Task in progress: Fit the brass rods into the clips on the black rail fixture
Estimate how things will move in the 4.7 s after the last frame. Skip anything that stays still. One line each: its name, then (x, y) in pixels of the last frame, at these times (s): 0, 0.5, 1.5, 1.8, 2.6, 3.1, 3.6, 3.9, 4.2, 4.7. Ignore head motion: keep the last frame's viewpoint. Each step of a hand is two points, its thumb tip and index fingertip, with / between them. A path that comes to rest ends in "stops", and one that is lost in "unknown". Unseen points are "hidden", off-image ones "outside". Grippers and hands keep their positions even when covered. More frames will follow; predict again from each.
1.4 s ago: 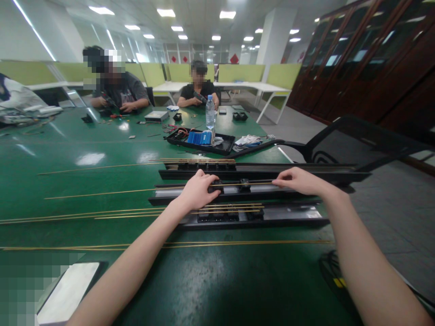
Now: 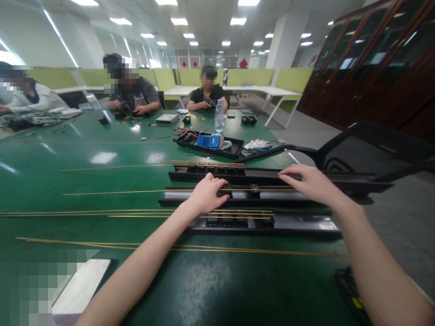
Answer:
right hand: (281, 177)/(279, 178) (244, 190)/(241, 190) (245, 190)/(243, 192) (246, 190)/(243, 192) (246, 191)/(244, 193) (246, 190)/(243, 193) (246, 191)/(243, 193) (246, 191)/(243, 192) (244, 189)/(240, 187) (235, 191)/(233, 191)

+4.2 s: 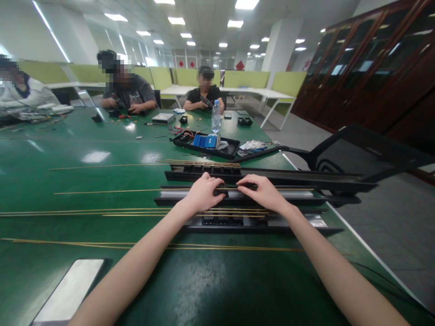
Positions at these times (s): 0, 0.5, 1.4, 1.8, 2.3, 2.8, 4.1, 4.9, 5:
right hand: (240, 188)/(236, 186) (231, 190)/(229, 190) (232, 190)/(231, 191) (233, 190)/(232, 191) (233, 190)/(233, 191) (234, 190)/(233, 191) (236, 190)/(235, 191) (239, 190)/(239, 191) (240, 190)/(239, 191)

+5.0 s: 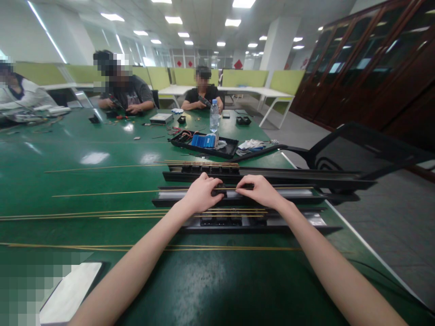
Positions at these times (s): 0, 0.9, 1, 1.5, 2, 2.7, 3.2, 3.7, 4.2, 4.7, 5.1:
right hand: (238, 190)/(237, 191) (240, 190)/(238, 190) (238, 191)/(236, 189) (229, 189)/(227, 190) (227, 190)/(224, 190) (228, 190)/(225, 190) stops

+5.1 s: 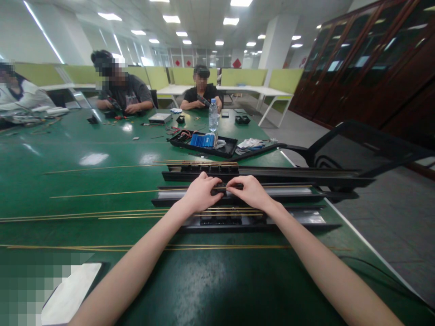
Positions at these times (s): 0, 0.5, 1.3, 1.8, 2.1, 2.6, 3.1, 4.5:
right hand: (229, 188)/(227, 189) (230, 189)/(226, 189) (231, 188)/(227, 189) (231, 189)/(227, 189) (231, 189)/(228, 189) (232, 189)/(230, 190) (234, 188)/(233, 190) (240, 188)/(239, 190)

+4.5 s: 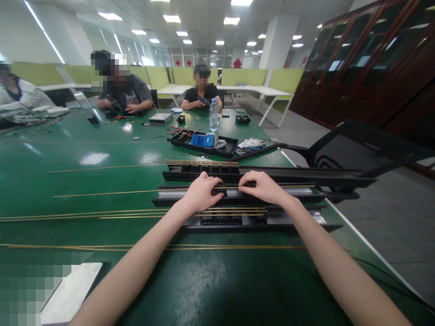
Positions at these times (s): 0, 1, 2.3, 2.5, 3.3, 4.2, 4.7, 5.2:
long thin brass rod: (184, 188) (184, 188) (196, 189) stops
right hand: (241, 188)/(240, 190) (238, 186)/(236, 186) (228, 187)/(228, 190) (228, 188)/(227, 190) (229, 188)/(229, 190) (233, 187)/(231, 189) (235, 187)/(234, 189) (237, 187)/(237, 189)

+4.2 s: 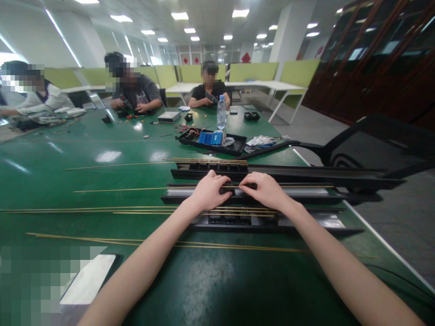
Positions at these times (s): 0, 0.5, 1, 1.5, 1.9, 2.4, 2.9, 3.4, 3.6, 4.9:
right hand: (242, 187)/(240, 188) (244, 186)/(243, 188) (246, 187)/(246, 188) (250, 186)/(250, 189) (252, 187)/(252, 189) (254, 187)/(254, 189) (256, 187)/(256, 189) (257, 187)/(258, 189) (258, 187)/(259, 189) (238, 187)/(236, 190)

